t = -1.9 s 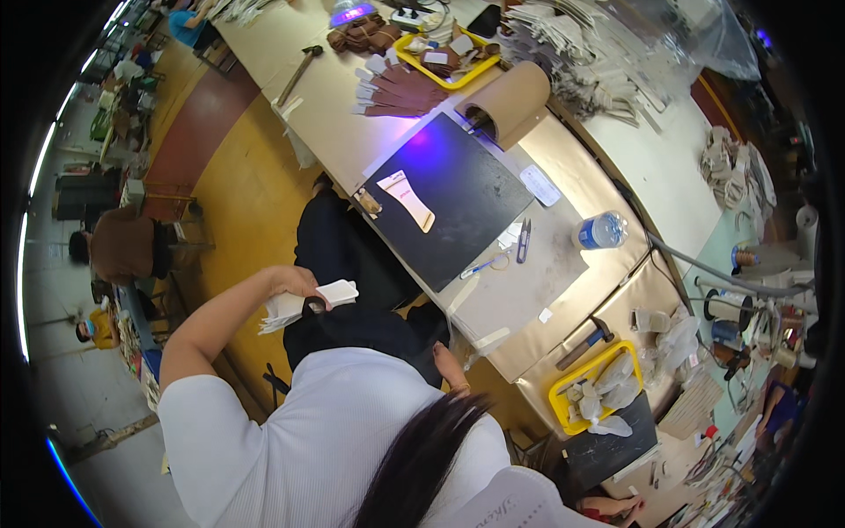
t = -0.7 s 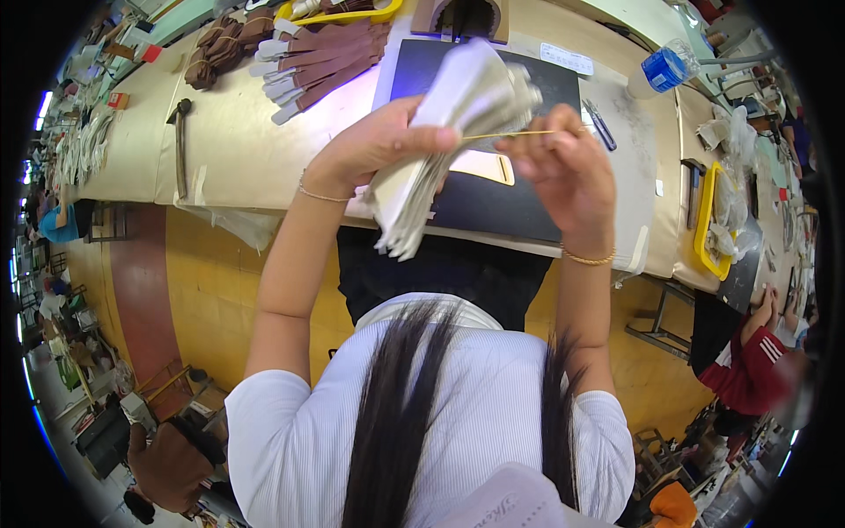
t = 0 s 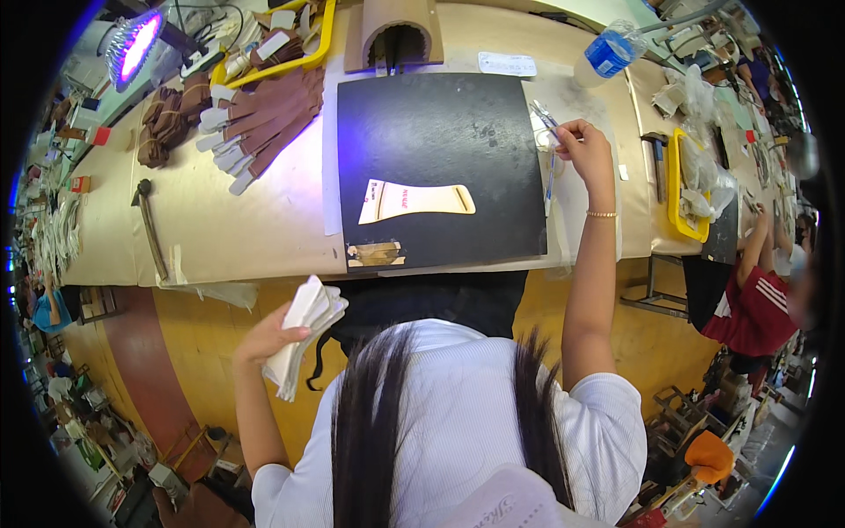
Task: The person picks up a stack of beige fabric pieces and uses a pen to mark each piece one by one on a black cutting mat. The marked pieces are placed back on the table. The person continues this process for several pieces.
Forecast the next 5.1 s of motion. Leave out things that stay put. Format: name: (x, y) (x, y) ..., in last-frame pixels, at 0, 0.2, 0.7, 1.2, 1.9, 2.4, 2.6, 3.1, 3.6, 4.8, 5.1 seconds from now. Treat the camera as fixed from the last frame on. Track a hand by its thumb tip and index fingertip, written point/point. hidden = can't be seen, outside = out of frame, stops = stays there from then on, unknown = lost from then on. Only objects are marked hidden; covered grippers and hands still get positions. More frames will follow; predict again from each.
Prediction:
stack of beige fabric pieces: (304, 333) (296, 289) (393, 212) (400, 222) (389, 197) (388, 202) (387, 198) (398, 202) (410, 211) (412, 154) (411, 153)
left hand: (309, 326)/(308, 296) (265, 264)/(298, 262) (408, 216)/(390, 163) (400, 221)/(427, 193) (404, 228)/(416, 159) (408, 249)/(425, 164) (401, 250)/(422, 165) (416, 268)/(421, 164) (429, 288)/(426, 182) (372, 178)/(373, 134) (379, 177)/(373, 137)
right hand: (556, 127)/(559, 128) (544, 119)/(553, 107) (422, 184)/(421, 148) (446, 205)/(466, 195) (409, 198)/(399, 148) (430, 225)/(432, 197) (428, 239)/(428, 209) (417, 230)/(413, 199) (429, 252)/(427, 229) (448, 166)/(451, 133) (445, 157)/(447, 127)

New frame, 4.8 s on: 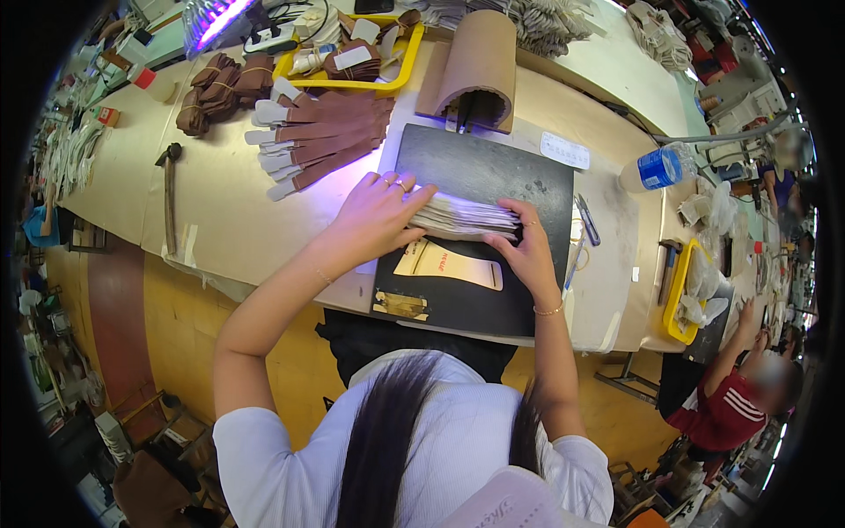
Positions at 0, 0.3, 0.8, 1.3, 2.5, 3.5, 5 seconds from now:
stack of beige fabric pieces: (458, 216) (458, 216) (441, 218) (446, 262) stops
tan slotted card template: (448, 264) (448, 264) (440, 283) (474, 271) (471, 261) (475, 256) (482, 257)
thin white marking pen: hidden hidden hidden hidden hidden (547, 279) (575, 266)
left hand: (416, 230)/(430, 190) (423, 232)/(426, 189) (417, 216)/(413, 205) (397, 207)/(398, 182) (451, 274)/(455, 258) (435, 267)/(441, 252) (458, 274)/(463, 260)
right hand: (486, 236)/(498, 205) (488, 229)/(498, 201) (464, 300)/(473, 278) (510, 273)/(504, 257) (432, 145)/(433, 139) (554, 240)/(549, 248) (580, 269)/(567, 256)

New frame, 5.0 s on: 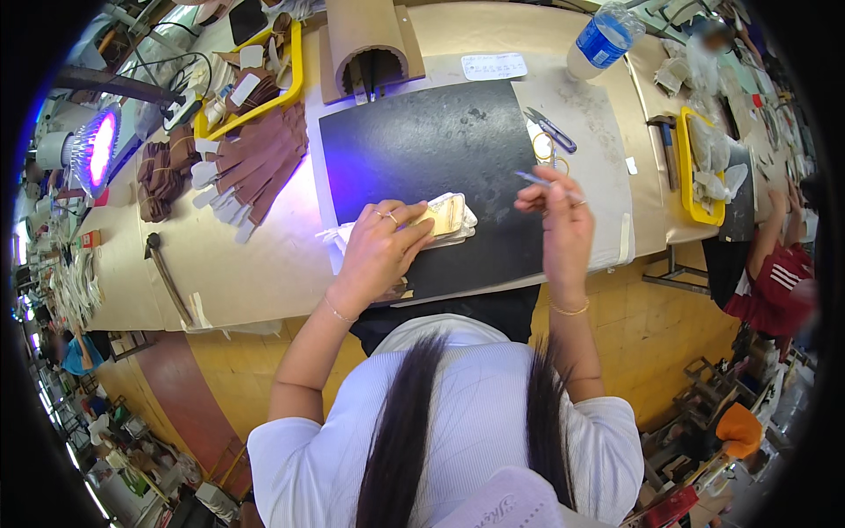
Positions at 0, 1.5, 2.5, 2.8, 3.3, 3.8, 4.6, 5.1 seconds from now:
tan slotted card template: (420, 220) (416, 223) (413, 208) (421, 219) (420, 219) (418, 220) (412, 212) (311, 156)
thin white marking pen: (544, 185) (525, 226) (520, 230) (515, 231) (500, 225) (474, 246) (459, 263) (465, 267)
beige fabric piece: hidden hidden hidden hidden hidden hidden (410, 219) (310, 185)
left hand: (428, 239)/(427, 223) (432, 237)/(431, 219) (417, 225)/(414, 209) (431, 238)/(430, 221) (432, 238)/(433, 222) (433, 237)/(432, 224) (423, 221)/(415, 194) (310, 170)/(293, 148)
right hand: (549, 186)/(532, 177) (499, 211)/(491, 202) (502, 217)/(490, 203) (499, 218)/(485, 204) (477, 213)/(472, 206) (460, 246)/(459, 244) (440, 263)/(432, 247) (443, 259)/(436, 244)

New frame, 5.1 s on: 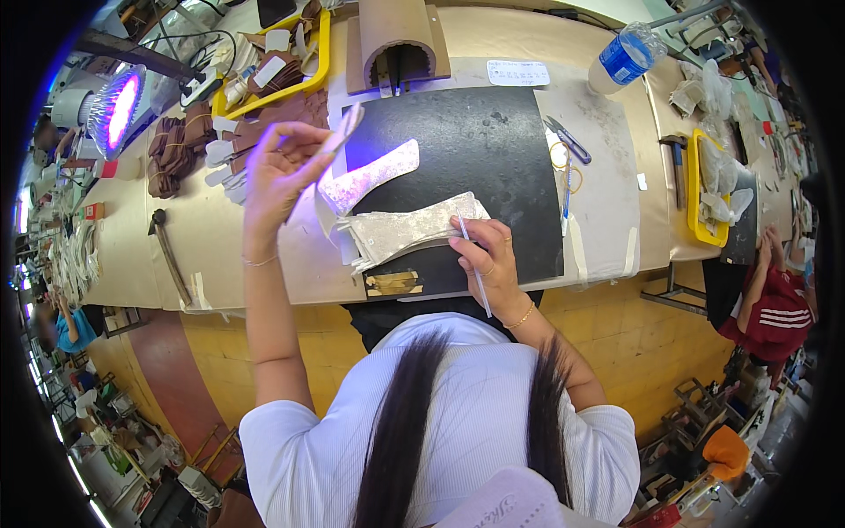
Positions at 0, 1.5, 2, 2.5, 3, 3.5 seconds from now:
tan slotted card template: (333, 143) (430, 216) (428, 216) (425, 209) (322, 161) (412, 202)
thin white marking pen: (475, 267) (511, 240) (486, 243) (505, 260) (485, 262) (511, 246)
beige fabric piece: (329, 172) (371, 177) (371, 177) (371, 177) (371, 177) hidden
beige fabric piece: hidden hidden hidden (422, 215) (321, 171) (370, 177)
left hand: (330, 157)/(315, 134) (439, 236)/(441, 219) (442, 235)/(443, 221) (435, 221)/(427, 193) (335, 178)/(323, 152) (416, 222)/(417, 207)
right hand: (453, 258)/(449, 241) (490, 223)/(483, 210) (463, 233)/(464, 227) (477, 242)/(475, 227) (462, 250)/(462, 235) (496, 236)/(485, 219)

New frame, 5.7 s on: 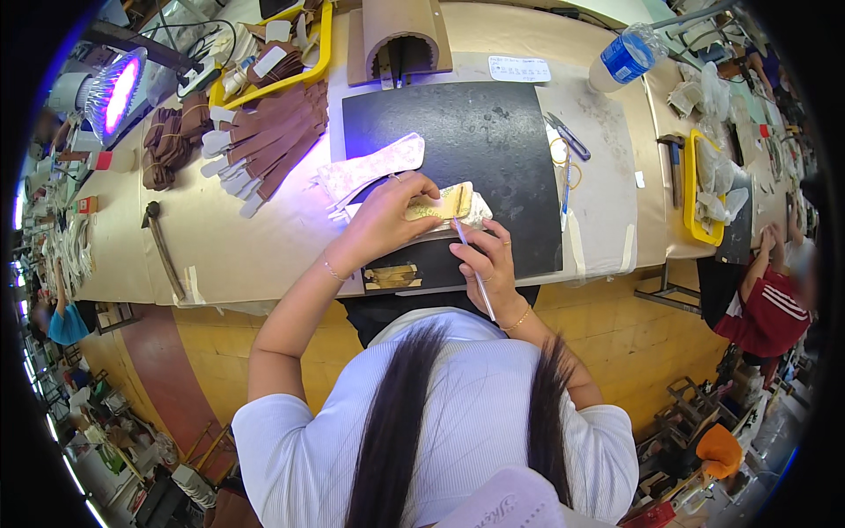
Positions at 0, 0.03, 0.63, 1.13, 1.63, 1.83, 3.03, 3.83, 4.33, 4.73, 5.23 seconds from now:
tan slotted card template: (426, 206) (426, 204) (423, 201) (424, 203) (359, 166) (340, 150) (422, 208) (423, 209) (422, 210) (420, 208) (380, 152)
thin white marking pen: (474, 268) (474, 266) (484, 269) (467, 259) (467, 262) (467, 261) (503, 251) (502, 217) (465, 235) (508, 233) (505, 235)
beige fabric piece: hidden hidden hidden (422, 210) (377, 180) (362, 168) (373, 164) (373, 164) (373, 164) (373, 164) hidden
beige fabric piece: hidden hidden hidden hidden hidden hidden hidden hidden hidden (417, 213) (383, 159)
left hand: (436, 222)/(431, 193) (436, 220)/(431, 191) (434, 215)/(433, 184) (434, 218)/(433, 186) (382, 172)/(366, 134) (364, 157)/(353, 121) (431, 225)/(434, 201) (434, 226)/(437, 209) (438, 226)/(438, 209) (435, 224)/(432, 205) (388, 167)/(383, 147)
right hand: (456, 262)/(452, 247) (456, 261)/(452, 246) (460, 259)/(459, 245) (449, 258)/(445, 242) (449, 257)/(445, 242) (449, 256)/(446, 241) (481, 235)/(478, 218) (478, 204)/(472, 200) (451, 226)/(455, 221) (483, 220)/(482, 210) (481, 223)/(480, 212)

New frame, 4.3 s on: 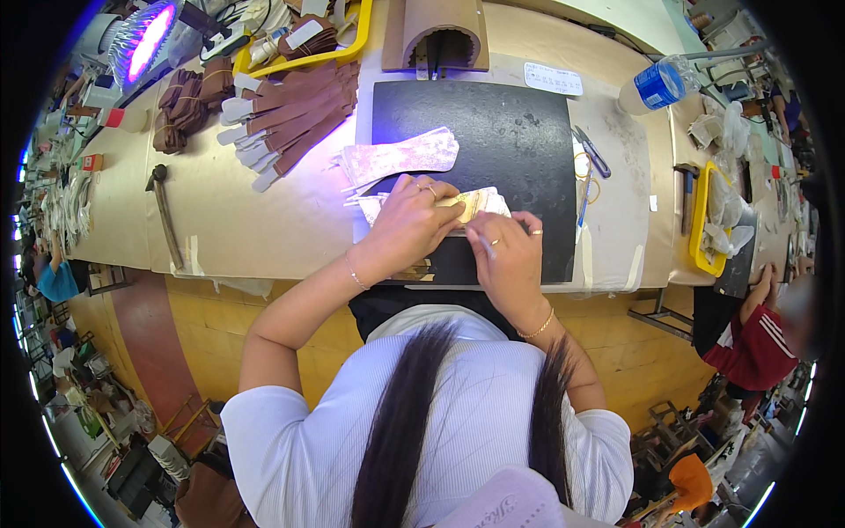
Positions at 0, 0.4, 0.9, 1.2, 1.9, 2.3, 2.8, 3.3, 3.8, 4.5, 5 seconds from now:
tan slotted card template: (441, 209) (441, 206) (407, 145) (422, 161) (448, 207) (446, 207) (449, 207) (450, 207) (450, 205) (411, 137) (432, 194)
thin white marking pen: (483, 239) (527, 243) (523, 244) (541, 245) (541, 238) (514, 228) (537, 252) (526, 241) (525, 242) (508, 241) (533, 239)
beige fabric piece: hidden (438, 212) (409, 152) (419, 152) (400, 155) (400, 155) (400, 155) (400, 155) (400, 155) hidden hidden
beige fabric piece: hidden hidden hidden hidden hidden hidden hidden (447, 211) (448, 210) (408, 146) (402, 149)
left hand: (455, 227)/(458, 210) (453, 225)/(453, 206) (413, 161)/(410, 141) (437, 178)/(435, 160) (465, 228)/(468, 211) (463, 226)/(469, 210) (464, 228)/(469, 208) (463, 228)/(469, 204) (461, 226)/(468, 202) (420, 155)/(420, 138) (443, 212)/(444, 187)
right hand: (471, 229)/(475, 224) (503, 226)/(503, 216) (501, 230)/(500, 218) (524, 229)/(517, 219) (524, 223)/(512, 213) (496, 220)/(497, 210) (510, 234)/(509, 226) (511, 227)/(509, 211) (507, 229)/(506, 214) (496, 228)/(490, 216) (520, 223)/(515, 211)

